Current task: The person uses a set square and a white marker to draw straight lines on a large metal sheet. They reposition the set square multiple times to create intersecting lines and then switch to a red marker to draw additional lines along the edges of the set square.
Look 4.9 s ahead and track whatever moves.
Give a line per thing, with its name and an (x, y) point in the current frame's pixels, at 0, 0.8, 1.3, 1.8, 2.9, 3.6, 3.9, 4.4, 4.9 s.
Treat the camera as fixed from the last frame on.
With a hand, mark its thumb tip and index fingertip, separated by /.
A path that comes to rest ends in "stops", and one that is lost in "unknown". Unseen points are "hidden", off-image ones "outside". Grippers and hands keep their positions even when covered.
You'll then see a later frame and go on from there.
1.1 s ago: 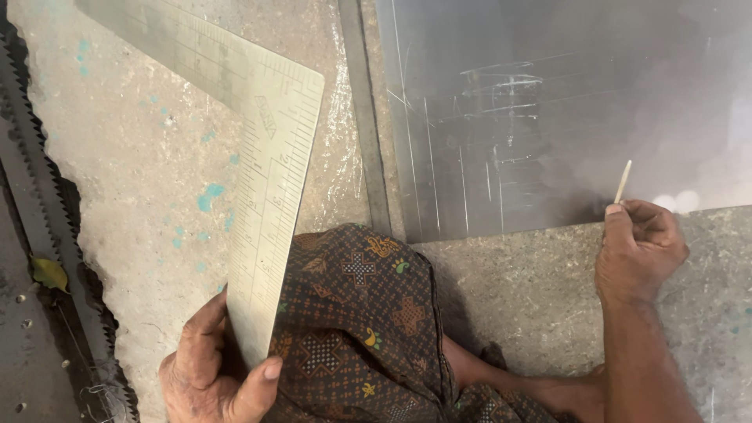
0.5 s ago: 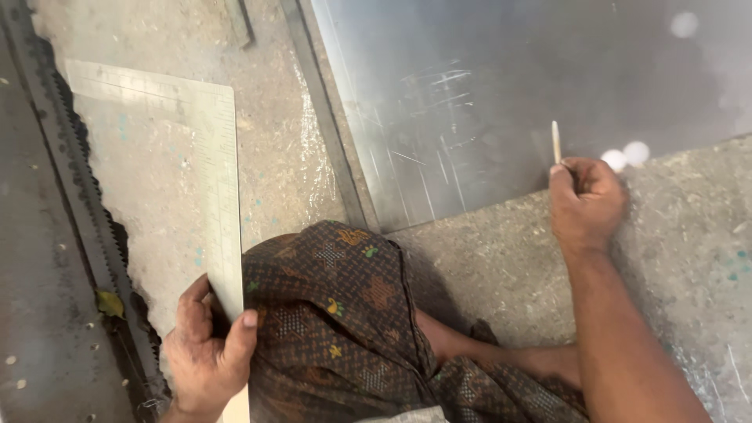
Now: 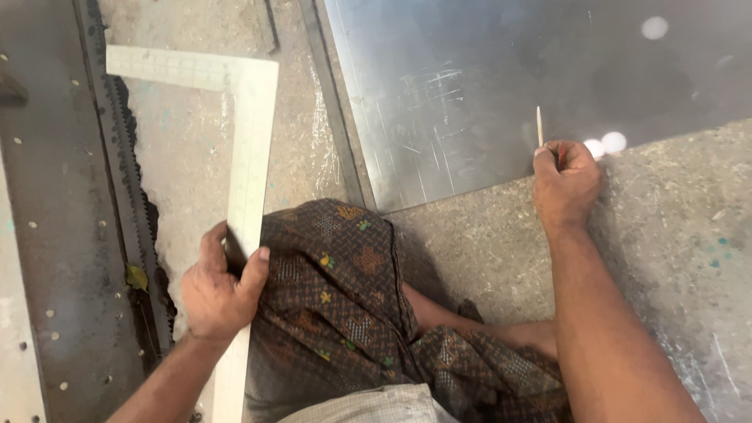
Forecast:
metal L-shaped set square: (249, 170) (264, 179) (260, 148) (254, 175) (256, 200) (248, 144) (250, 140) (249, 145) (248, 146)
white chalk marker: (539, 128) (559, 150) (498, 231) (480, 266) (494, 307) (474, 278) (463, 259) (466, 241) (469, 239)
red marker: hidden hidden hidden (510, 263) (524, 304) (496, 271) (481, 250) (483, 231) (488, 228)
left hand: (265, 251)/(228, 226) (276, 251)/(242, 220) (264, 247)/(234, 212) (265, 276)/(244, 244) (253, 288)/(231, 262) (255, 243)/(222, 213) (258, 231)/(227, 200) stops
right hand: (543, 148)/(544, 150) (566, 180)/(573, 167) (511, 245)/(513, 233) (505, 271)/(503, 259) (528, 302)/(518, 292) (503, 276)/(496, 268) (491, 257)/(484, 252) (493, 247)/(487, 247) (495, 247)/(490, 236)

